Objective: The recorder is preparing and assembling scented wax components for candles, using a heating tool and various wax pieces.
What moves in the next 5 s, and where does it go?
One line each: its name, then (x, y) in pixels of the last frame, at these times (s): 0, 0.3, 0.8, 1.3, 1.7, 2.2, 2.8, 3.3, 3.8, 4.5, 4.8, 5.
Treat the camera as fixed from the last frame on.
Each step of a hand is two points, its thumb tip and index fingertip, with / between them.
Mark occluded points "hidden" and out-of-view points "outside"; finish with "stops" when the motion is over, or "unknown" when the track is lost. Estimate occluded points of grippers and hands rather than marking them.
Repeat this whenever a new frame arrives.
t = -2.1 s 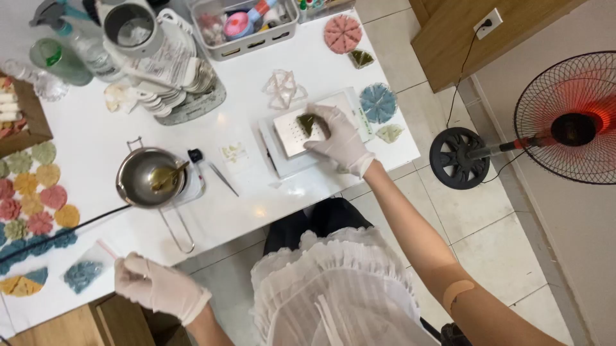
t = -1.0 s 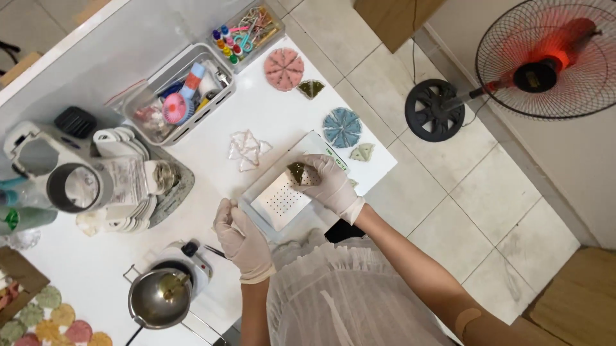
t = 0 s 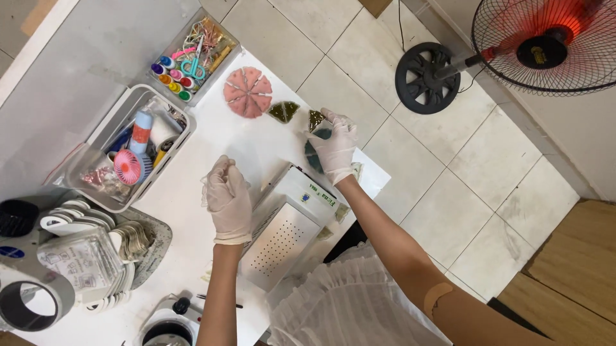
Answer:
dark green wax triangle: (315, 119) (312, 118) (309, 118) (308, 123) (307, 123) (307, 123) (261, 94) stops
pale green wax triangle: (357, 169) (357, 169) (357, 169) (357, 169) (357, 169) (357, 169) (357, 169) (357, 169) (357, 169) (357, 169) (324, 183) (334, 176)
left hand: (234, 169)/(228, 160) (238, 165)/(233, 156) (234, 169)/(233, 162) (237, 173)/(235, 168) (243, 177)/(237, 170) (240, 177)/(237, 172) (230, 184)/(223, 176) (390, 225)/(383, 220) (392, 259)/(387, 259) (321, 238)/(319, 238) (309, 242)/(308, 244) (300, 248)/(301, 250)
right hand: (307, 135)/(322, 112) (303, 131)/(320, 109) (298, 130)/(317, 109) (304, 133)/(313, 114) (297, 128)/(313, 117) (297, 129)/(313, 117) (310, 120)/(330, 100) (406, 150)/(406, 129) (379, 171)/(378, 153) (311, 186)/(303, 155) (323, 169)/(320, 147) (331, 166)/(327, 142)

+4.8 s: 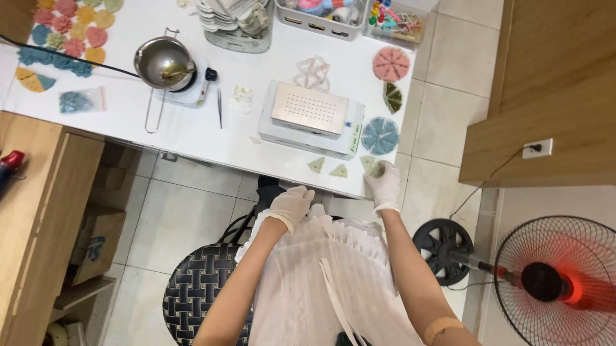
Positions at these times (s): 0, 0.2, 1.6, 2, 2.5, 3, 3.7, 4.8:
pale green wax triangle: (376, 169) (395, 167) (164, 109) stops
left hand: (310, 195)/(304, 198) (304, 190)/(298, 195) (229, 128)/(230, 140) (156, 134)/(164, 143) outside outside outside outside
right hand: (365, 175)/(379, 163) (379, 173)/(393, 161) (241, 102)/(249, 70) (157, 93)/(152, 70) (18, 153)/(8, 141) outside outside outside

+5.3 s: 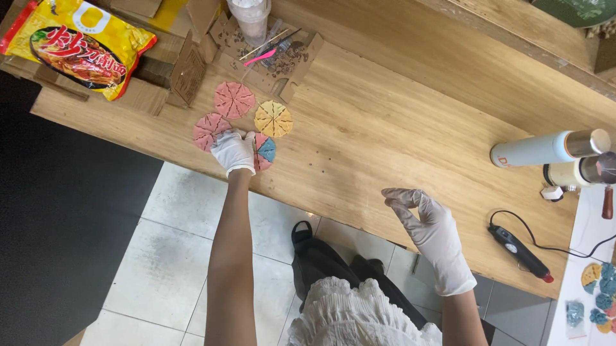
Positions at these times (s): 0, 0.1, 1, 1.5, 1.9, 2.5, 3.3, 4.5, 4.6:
pale green wax triangle: (272, 144) (279, 146) (346, 168) outside outside outside outside outside outside
left hand: (250, 131)/(240, 137) (248, 132)/(241, 138) (332, 155)/(335, 158) (593, 291)/(584, 294) outside outside outside outside/(575, 342) outside/(575, 342)
right hand: (395, 206)/(392, 202) (396, 204)/(394, 201) (399, 222)/(404, 218) (583, 327)/(612, 303) outside outside outside outside outside

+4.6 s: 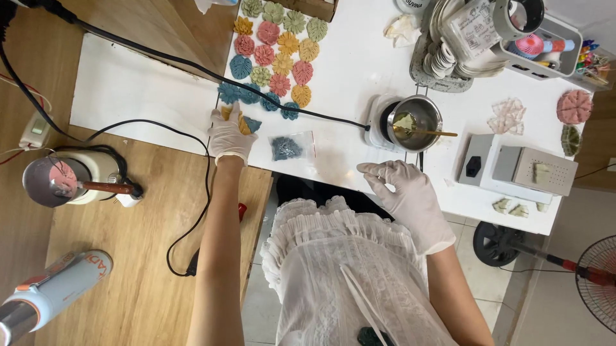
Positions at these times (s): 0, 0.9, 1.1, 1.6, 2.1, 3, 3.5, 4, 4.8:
yellow wax triangle: (225, 112) (230, 107) (226, 108) (222, 202) outside outside outside outside outside
yellow wax triangle: hidden hidden hidden (221, 204) outside outside outside outside outside
yellow wax triangle: (244, 127) (247, 118) (246, 118) (236, 186) (252, 341) outside stops
left hand: (256, 137)/(233, 101) (249, 131)/(241, 110) (249, 130)/(239, 109) (247, 195)/(235, 176) (258, 332)/(245, 338) outside outside outside outside
right hand: (370, 179)/(363, 169) (364, 187)/(355, 173) (365, 188)/(355, 173) (298, 205)/(288, 189) outside/(246, 331) outside outside outside outside

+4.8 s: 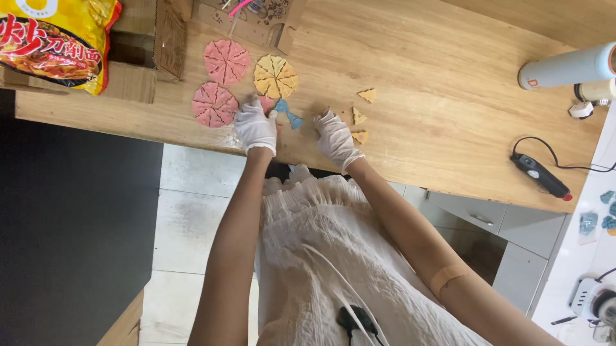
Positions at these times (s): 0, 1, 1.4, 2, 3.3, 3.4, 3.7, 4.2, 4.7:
yellow wax triangle: (367, 95) (367, 95) (367, 95) (379, 100) (277, 120) (281, 119) (274, 99) stops
yellow wax triangle: (358, 116) (358, 116) (358, 116) (358, 116) (358, 116) (358, 116) (368, 117) (345, 92) (276, 92)
blue wax triangle: (281, 106) (302, 122) (325, 116) stops
pink wax triangle: (267, 103) (266, 111) (275, 114) hidden (350, 126) stops
left hand: (274, 113)/(252, 94) (269, 115)/(256, 108) (284, 121)/(268, 114) (343, 124)/(342, 121) (259, 122)/(252, 103) (259, 120)/(251, 102) (257, 121)/(248, 102) (254, 118)/(238, 102) (255, 124)/(238, 106)
right hand: (314, 131)/(317, 122) (316, 134)/(310, 122) (350, 131)/(351, 119) (368, 112)/(371, 94) (292, 115)/(288, 109) (296, 117)/(292, 109) (367, 114)/(369, 108) (351, 99)/(353, 89) (290, 94)/(282, 82)

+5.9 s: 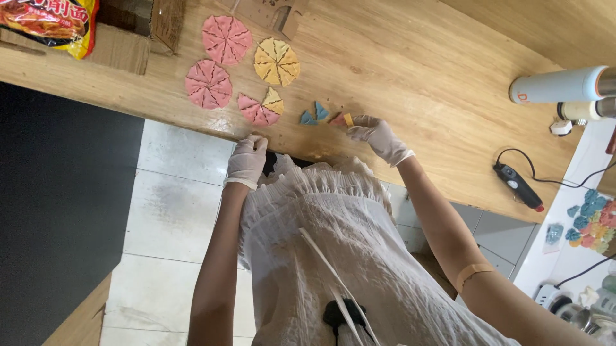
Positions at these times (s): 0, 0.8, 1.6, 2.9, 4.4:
yellow wax triangle: (348, 120) (277, 61) (282, 84) (245, 89) (245, 89)
blue wax triangle: (321, 111) (321, 111) (321, 111) (321, 111) (447, 213)
blue wax triangle: (307, 118) (307, 118) (307, 118) (307, 118) (442, 234)
pink wax triangle: (337, 120) (337, 120) (337, 120) (337, 120) (483, 271)
left hand: (263, 139)/(258, 138) (251, 137)/(252, 138) (246, 144)/(246, 146) (388, 183)/(382, 180) (438, 214)/(439, 205)
right hand: (352, 132)/(348, 125) (270, 61)/(271, 58) (273, 77)/(271, 74) (384, 89)/(361, 86) (457, 255)/(466, 252)

